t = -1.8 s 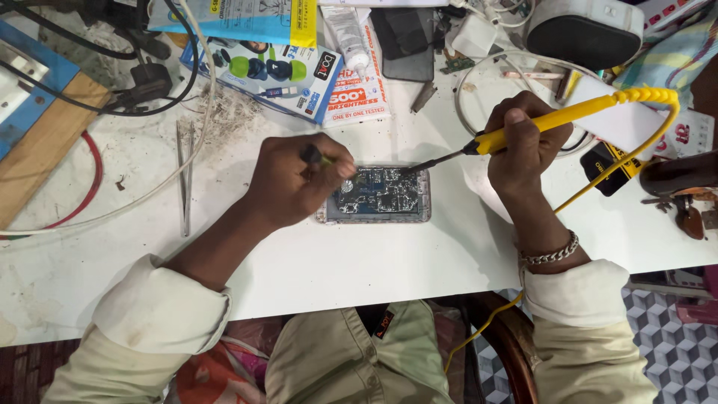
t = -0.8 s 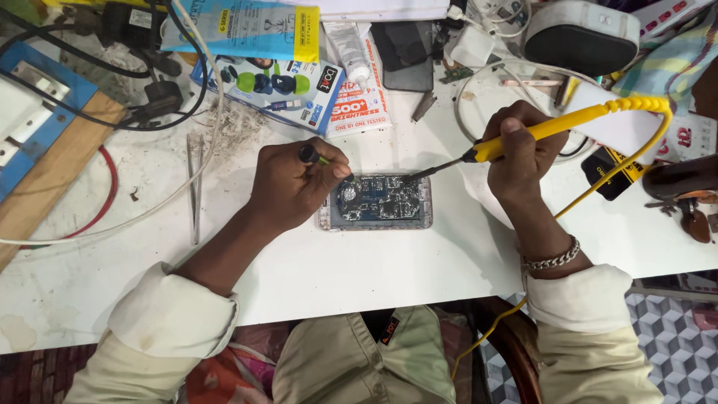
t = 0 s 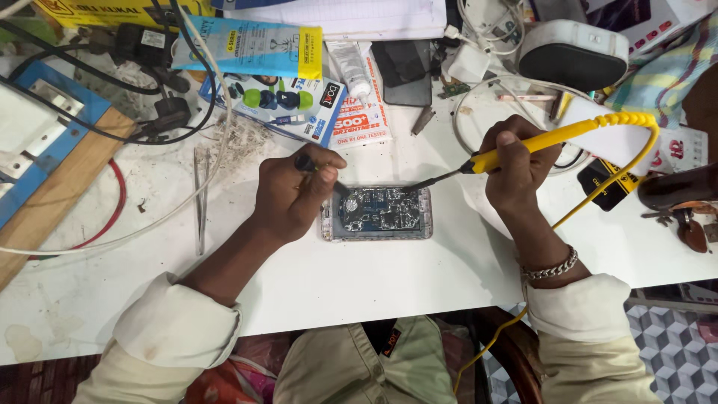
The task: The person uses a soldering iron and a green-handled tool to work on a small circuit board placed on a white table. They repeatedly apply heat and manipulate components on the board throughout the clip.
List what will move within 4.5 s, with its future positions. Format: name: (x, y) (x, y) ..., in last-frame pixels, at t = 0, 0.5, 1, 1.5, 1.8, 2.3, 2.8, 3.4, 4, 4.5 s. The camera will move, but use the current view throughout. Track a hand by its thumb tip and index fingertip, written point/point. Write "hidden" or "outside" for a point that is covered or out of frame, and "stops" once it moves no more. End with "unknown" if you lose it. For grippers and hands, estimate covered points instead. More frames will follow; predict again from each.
green and black precision screwdriver: (323, 176) (324, 152) (303, 116) (294, 120) (292, 116) (304, 129) (307, 153) (338, 176) stops
left hand: (335, 169)/(339, 169) (337, 171)/(341, 135) (319, 156)/(313, 114) (296, 156)/(320, 104) (305, 151)/(309, 110) (295, 155)/(308, 97) (313, 153)/(327, 153) (356, 185)/(350, 183) (361, 189)/(352, 186) (358, 189)/(355, 187)

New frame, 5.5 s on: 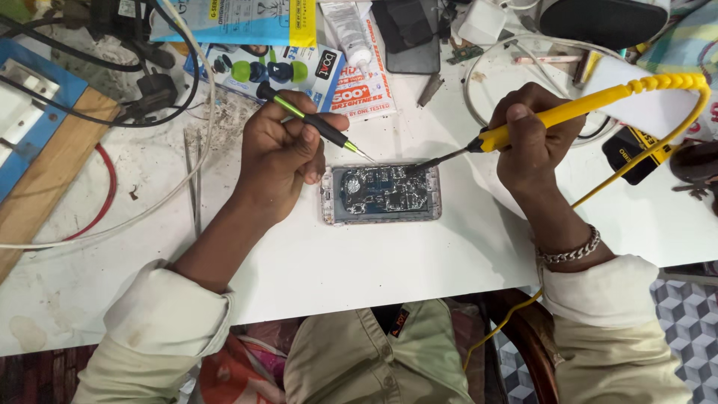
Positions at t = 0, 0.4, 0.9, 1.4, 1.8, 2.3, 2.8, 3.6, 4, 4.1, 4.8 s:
green and black precision screwdriver: (315, 123) (341, 149) (346, 155) (342, 148) (325, 129) (327, 134) (326, 151) (316, 139) (304, 126) (301, 124) (324, 129)
left hand: (313, 127)/(311, 111) (352, 160)/(348, 146) (360, 169)/(352, 155) (354, 167)/(342, 151) (332, 133)/(330, 124) (338, 139)/(321, 139) (327, 124)/(328, 144) (305, 109)/(323, 128) (280, 101)/(306, 106) (276, 100)/(305, 107) (297, 107)/(324, 122)

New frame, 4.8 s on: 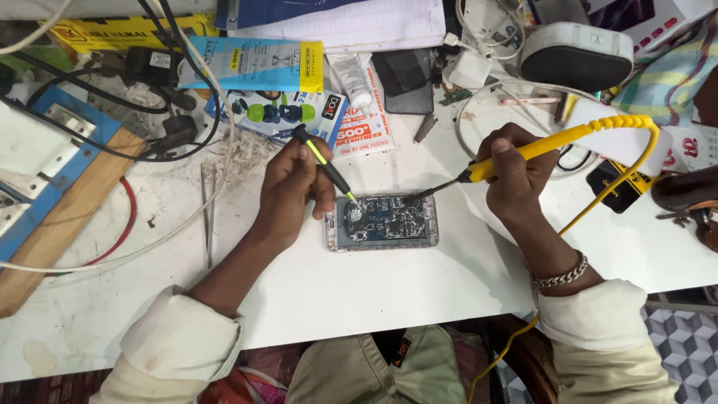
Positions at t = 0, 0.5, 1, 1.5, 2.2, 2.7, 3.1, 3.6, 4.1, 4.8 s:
green and black precision screwdriver: (326, 166) (335, 170) (333, 170) (333, 172) (333, 174) (332, 173) (333, 174) (333, 171) (336, 173) (348, 181)
left hand: (302, 148)/(327, 160) (315, 151)/(338, 165) (311, 153)/(339, 168) (309, 153)/(339, 169) (305, 153)/(339, 170) (307, 153)/(338, 171) (308, 153)/(339, 171) (314, 156)/(335, 171) (344, 179)/(352, 176) (357, 190)/(363, 190)
right hand: (502, 143)/(496, 168) (500, 144)/(493, 167) (503, 145)/(494, 167) (500, 144)/(495, 172) (501, 142)/(494, 170) (501, 142)/(494, 169) (501, 141)/(491, 167) (500, 138)/(491, 164) (494, 140)/(483, 165) (492, 138)/(480, 163)

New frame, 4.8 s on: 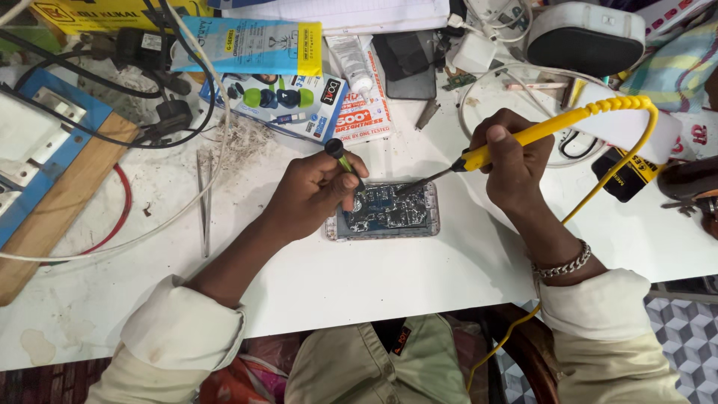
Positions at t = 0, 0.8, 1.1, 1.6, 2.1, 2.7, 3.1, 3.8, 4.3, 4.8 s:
yellow soldering iron: (519, 139) (520, 130) (519, 128) (519, 125) (536, 136) stops
right hand: (498, 126)/(484, 152) (499, 116)/(481, 143) (499, 114)/(479, 142) (501, 108)/(480, 138) (515, 119)/(502, 148) (514, 120)/(505, 150) (514, 119)/(504, 149) (517, 119)/(505, 148) (514, 123)/(505, 150) (512, 124)/(505, 153)

